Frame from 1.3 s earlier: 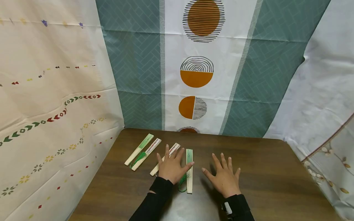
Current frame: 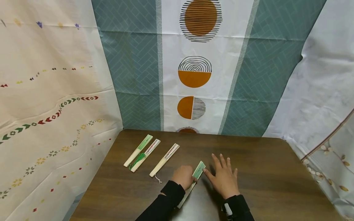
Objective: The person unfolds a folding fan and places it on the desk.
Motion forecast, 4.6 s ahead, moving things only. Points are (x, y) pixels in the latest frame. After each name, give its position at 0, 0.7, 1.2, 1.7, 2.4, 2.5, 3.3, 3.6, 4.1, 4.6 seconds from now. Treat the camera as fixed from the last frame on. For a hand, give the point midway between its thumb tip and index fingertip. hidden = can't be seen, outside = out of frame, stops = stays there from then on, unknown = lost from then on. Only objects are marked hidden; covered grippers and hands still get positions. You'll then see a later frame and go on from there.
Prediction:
green folding fan: (194, 182) (200, 171) (199, 170) (200, 169) (200, 168) (200, 168) (202, 166) (202, 165) (203, 164) (205, 162)
left hand: (193, 180) (200, 164) (198, 164) (198, 164) (196, 163) (196, 162) (196, 162) (195, 161) stops
right hand: (207, 162) (199, 165) (198, 166) (200, 167) (202, 166) (203, 166) (205, 165) (207, 165) (209, 164) (212, 164)

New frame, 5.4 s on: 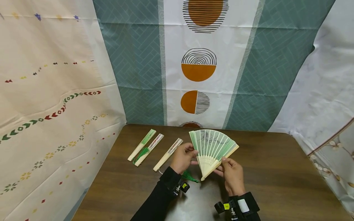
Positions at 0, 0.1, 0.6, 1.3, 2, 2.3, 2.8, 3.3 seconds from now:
green folding fan: (210, 155) (210, 155) (211, 153) (213, 149) (213, 147) (213, 145) (214, 142) (215, 139)
left hand: (196, 153) (196, 153) (197, 152) (193, 151) (194, 148) (193, 146) (193, 144) (193, 142)
right hand: (221, 158) (221, 158) (223, 158) (227, 158) (230, 158) (230, 158) (232, 158) (234, 158)

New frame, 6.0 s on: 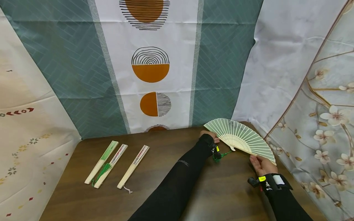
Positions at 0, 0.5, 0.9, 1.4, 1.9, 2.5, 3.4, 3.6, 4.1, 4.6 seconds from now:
white folding fan with red blossoms: (133, 167) (133, 167) (133, 167) (133, 167) (142, 154) (149, 167) (164, 168) (165, 166) stops

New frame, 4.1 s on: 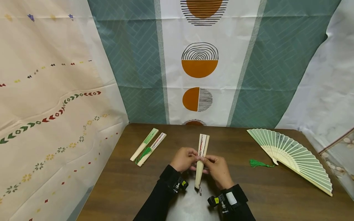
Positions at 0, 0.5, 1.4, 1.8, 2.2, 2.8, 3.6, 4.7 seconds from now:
white folding fan with red blossoms: (201, 161) (202, 159) (202, 158) (203, 157) (203, 156) (205, 152) (207, 147) (210, 142)
left hand: (199, 159) (200, 158) (200, 156) (198, 154) (198, 153) (196, 149) (194, 147) (191, 144)
right hand: (199, 158) (201, 157) (203, 157) (205, 155) (207, 154) (212, 152) (216, 150) (225, 150)

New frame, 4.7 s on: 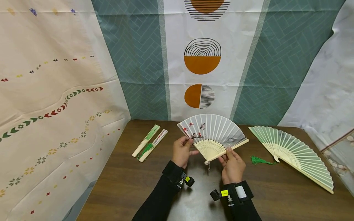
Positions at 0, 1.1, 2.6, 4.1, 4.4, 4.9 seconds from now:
white folding fan with red blossoms: (211, 139) (212, 134) (218, 133) (255, 164) stops
left hand: (193, 141) (190, 139) (193, 138) (226, 151) stops
right hand: (226, 147) (231, 146) (238, 151) (273, 187) stops

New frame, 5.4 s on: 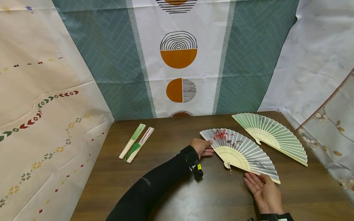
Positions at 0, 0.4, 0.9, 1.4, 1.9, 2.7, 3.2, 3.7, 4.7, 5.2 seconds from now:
white folding fan with red blossoms: (140, 145) (140, 145) (140, 145) (136, 152) (163, 157) (176, 158) (180, 154) (184, 148) (187, 144) (188, 139)
left hand: (211, 144) (210, 144) (204, 146) (154, 140) (160, 160) (173, 149) (181, 144) (184, 139) (180, 137) (176, 134)
right hand: (259, 172) (258, 174) (260, 181) (196, 159) (175, 155) (178, 149) (180, 146) (183, 142) (192, 140) (198, 137)

